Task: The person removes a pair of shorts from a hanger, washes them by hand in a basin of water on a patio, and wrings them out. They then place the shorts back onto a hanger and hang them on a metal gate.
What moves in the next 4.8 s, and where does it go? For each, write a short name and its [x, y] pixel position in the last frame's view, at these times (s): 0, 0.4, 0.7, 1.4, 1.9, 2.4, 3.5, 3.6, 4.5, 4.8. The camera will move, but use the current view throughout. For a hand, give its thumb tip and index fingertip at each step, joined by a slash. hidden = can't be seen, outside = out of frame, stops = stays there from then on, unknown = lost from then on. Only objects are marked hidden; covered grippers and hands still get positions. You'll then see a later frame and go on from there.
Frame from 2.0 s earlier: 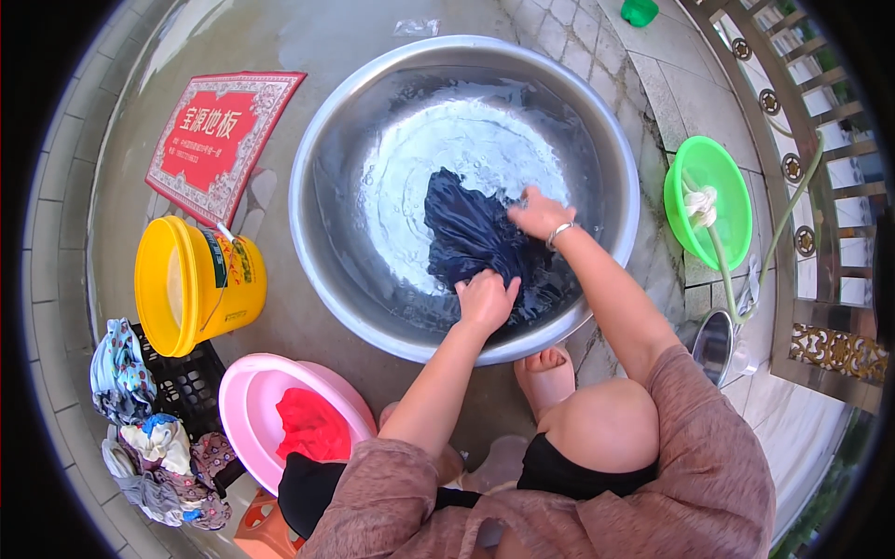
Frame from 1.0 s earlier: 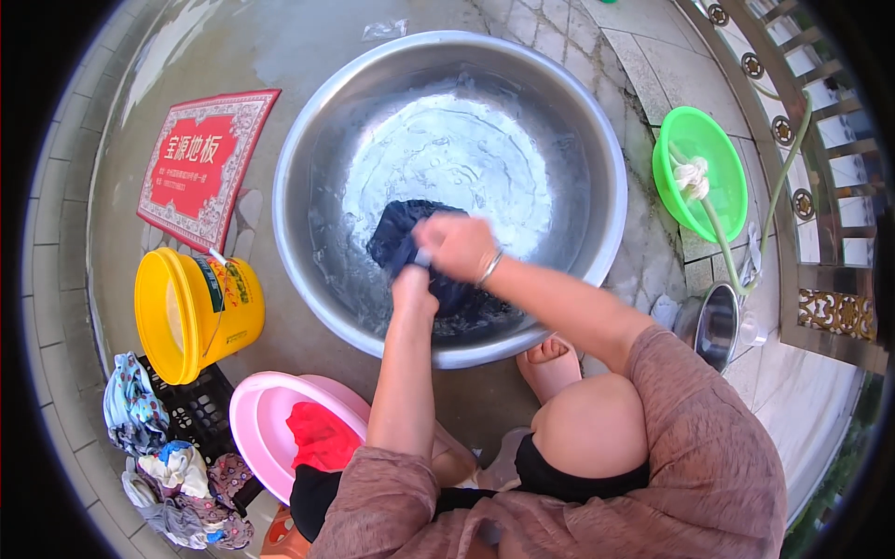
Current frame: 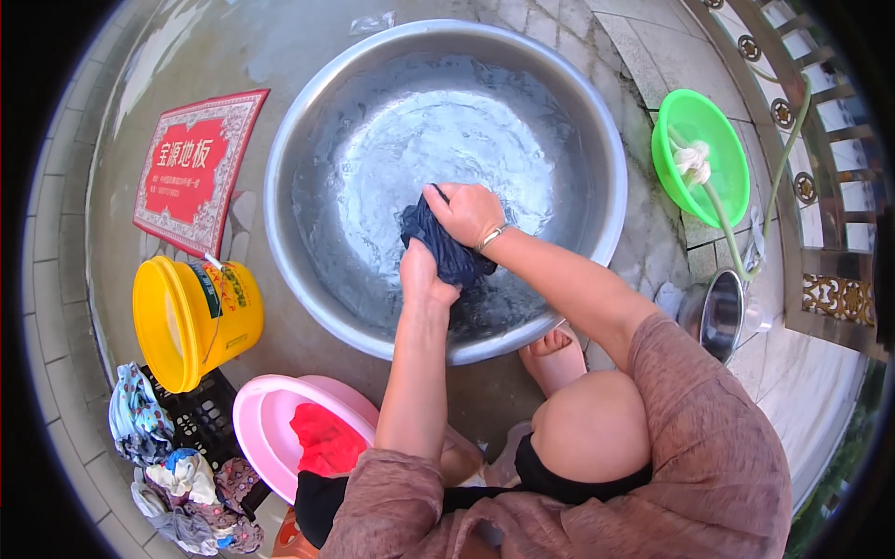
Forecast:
dark navy shorts: [445, 243] [460, 230] [453, 243] [455, 227] [418, 237] [423, 249] [466, 262] [444, 256] [448, 218] [445, 199]
left hand: [421, 217]/[441, 214] [494, 236]/[499, 233] [462, 257]/[453, 260] [468, 243]/[470, 237] [408, 245]/[432, 233] [403, 245]/[425, 228] [398, 226]/[420, 223] [370, 239]/[392, 241] [264, 213]/[286, 214] [431, 238]/[420, 217]
right hand: [422, 198]/[440, 214] [513, 152]/[521, 148] [493, 208]/[486, 187] [483, 177]/[496, 180] [439, 291]/[421, 265] [437, 290]/[441, 258] [468, 202]/[484, 199] [464, 213]/[477, 203] [578, 120]/[565, 110] [519, 158]/[507, 156]

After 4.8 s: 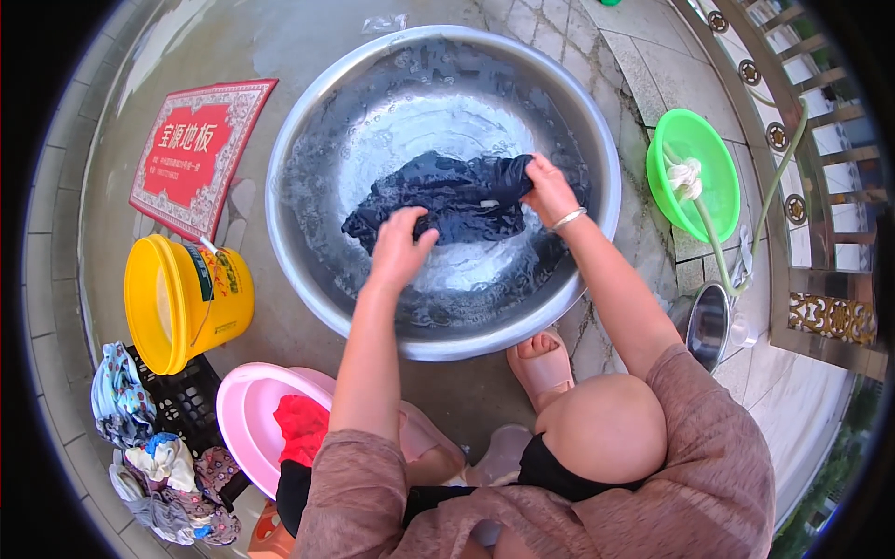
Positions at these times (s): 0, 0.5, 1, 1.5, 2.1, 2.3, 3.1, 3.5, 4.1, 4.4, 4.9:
dark navy shorts: [447, 197] [466, 229] [454, 221] [414, 196] [386, 113] [422, 171] [420, 192] [204, 186] [418, 198] [412, 191] [418, 199]
left hand: [431, 234]/[421, 212] [425, 248]/[420, 250] [415, 248]/[405, 249] [308, 132]/[307, 157] [244, 83]/[238, 88] [344, 182]/[348, 175] [283, 141]/[305, 152] unknown
right hand: [522, 163]/[509, 160] [542, 188]/[547, 177] [516, 214]/[520, 202] [475, 141]/[486, 134] outside [503, 106]/[497, 93] [491, 95]/[493, 103] unknown

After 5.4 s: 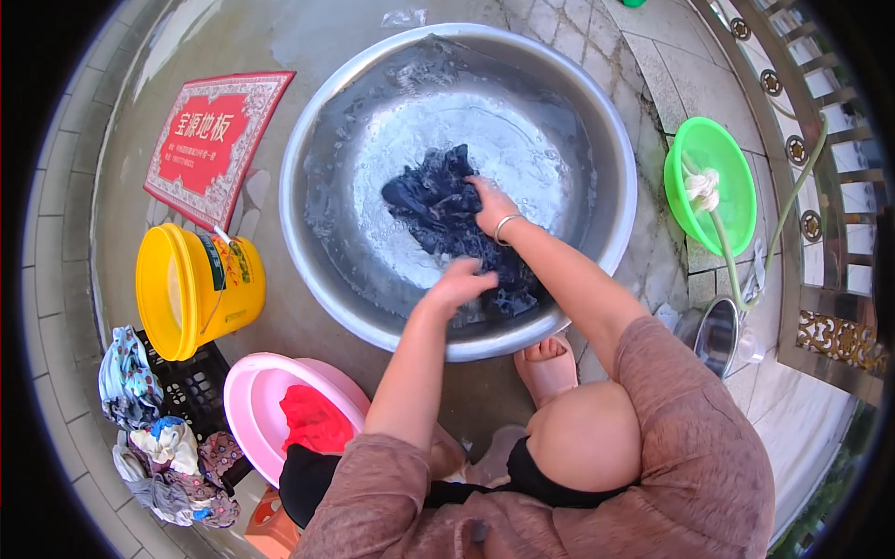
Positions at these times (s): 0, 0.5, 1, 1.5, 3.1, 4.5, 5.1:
dark navy shorts: [450, 217] [470, 274] [412, 249] [450, 267] [491, 253] [407, 242] [374, 244]
left hand: [494, 269]/[485, 267] [431, 220]/[448, 217] [365, 230]/[338, 197] [434, 270]/[414, 241] [506, 231]/[519, 231] [444, 181]/[424, 179] [437, 183]/[377, 182]
right hand: [474, 205]/[469, 174] [427, 223]/[439, 221] [471, 296]/[456, 240] [468, 306]/[460, 252] [436, 156]/[448, 171] [329, 126]/[366, 152] [310, 133]/[342, 160]

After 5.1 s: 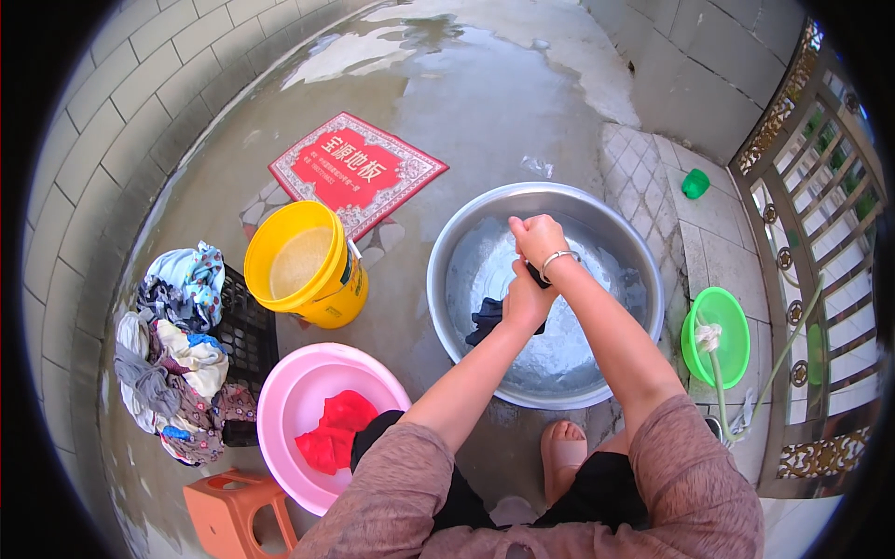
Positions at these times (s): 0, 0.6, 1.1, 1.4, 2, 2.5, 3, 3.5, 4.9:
dark navy shorts: [512, 302] [511, 275] [510, 250] [553, 238] [536, 295] [554, 278] [533, 315] [557, 303] [564, 300]
left hand: [563, 281]/[524, 268] [504, 261]/[521, 276] [501, 228]/[530, 228] [553, 242]/[571, 249] [569, 278]/[566, 282] [553, 249]/[579, 269] [563, 291]/[561, 287] [531, 249]/[589, 256] [573, 279]/[593, 277]
right hand: [513, 221]/[518, 245] [509, 279]/[499, 260] [551, 223]/[522, 263] [545, 184]/[540, 186] [523, 246]/[538, 220] [560, 177]/[540, 192] [517, 255]/[531, 228] [584, 201]/[557, 199] [594, 162]/[581, 219]

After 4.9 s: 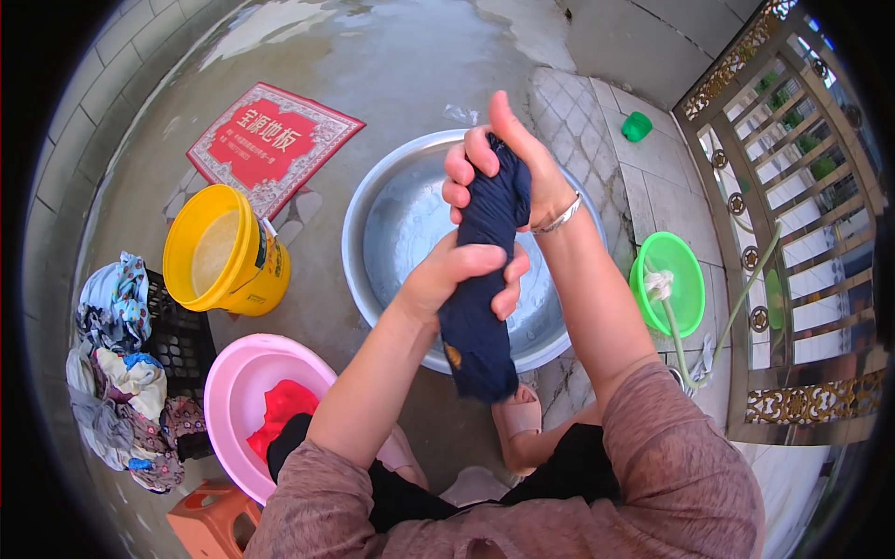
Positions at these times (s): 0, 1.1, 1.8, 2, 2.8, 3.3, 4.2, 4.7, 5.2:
dark navy shorts: [484, 266] [444, 273] [380, 230] [375, 187] [518, 359] [538, 316] [494, 261] [458, 201] [489, 237]
left hand: [490, 239]/[519, 234] [455, 233]/[451, 241] [374, 199]/[384, 209] [383, 169]/[388, 173] [515, 372]/[521, 363] [516, 319]/[521, 298] [469, 201]/[547, 188] [460, 169]/[499, 170] [527, 221]/[513, 232]
right hand: [513, 95]/[499, 164] [424, 210]/[429, 191] [401, 259]/[407, 246] [466, 146]/[456, 153] [437, 300]/[424, 302] [452, 275]/[438, 271] [581, 124]/[529, 139] [475, 87]/[478, 132] [464, 127]/[486, 157]

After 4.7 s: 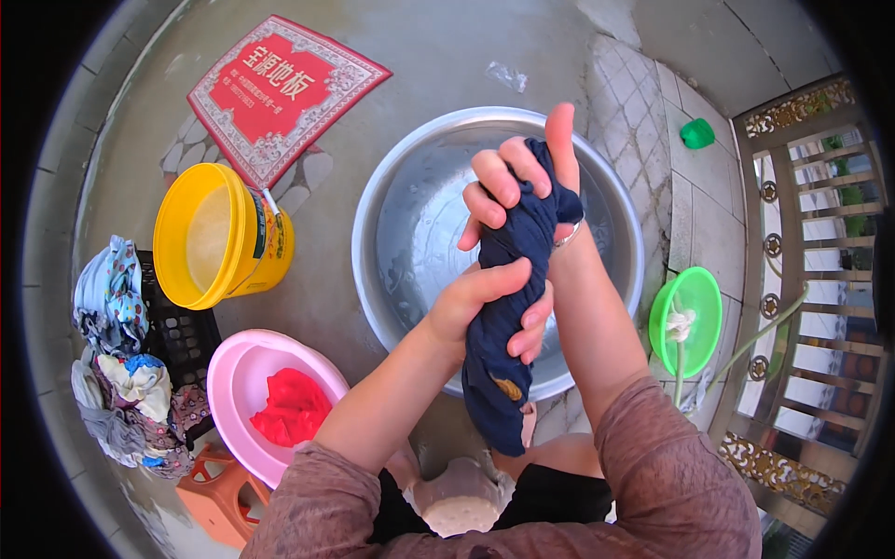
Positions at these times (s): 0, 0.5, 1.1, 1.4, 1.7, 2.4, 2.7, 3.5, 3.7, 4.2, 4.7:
dark navy shorts: [509, 293] [535, 345] [636, 512] [813, 469] hidden hidden hidden hidden hidden hidden hidden
left hand: [521, 259]/[567, 249] [581, 320]/[562, 326] [735, 409]/[666, 401] [710, 558]/[735, 507] unknown
right hand: [559, 113]/[553, 193] [534, 177]/[556, 236] [753, 151]/[704, 251] unknown

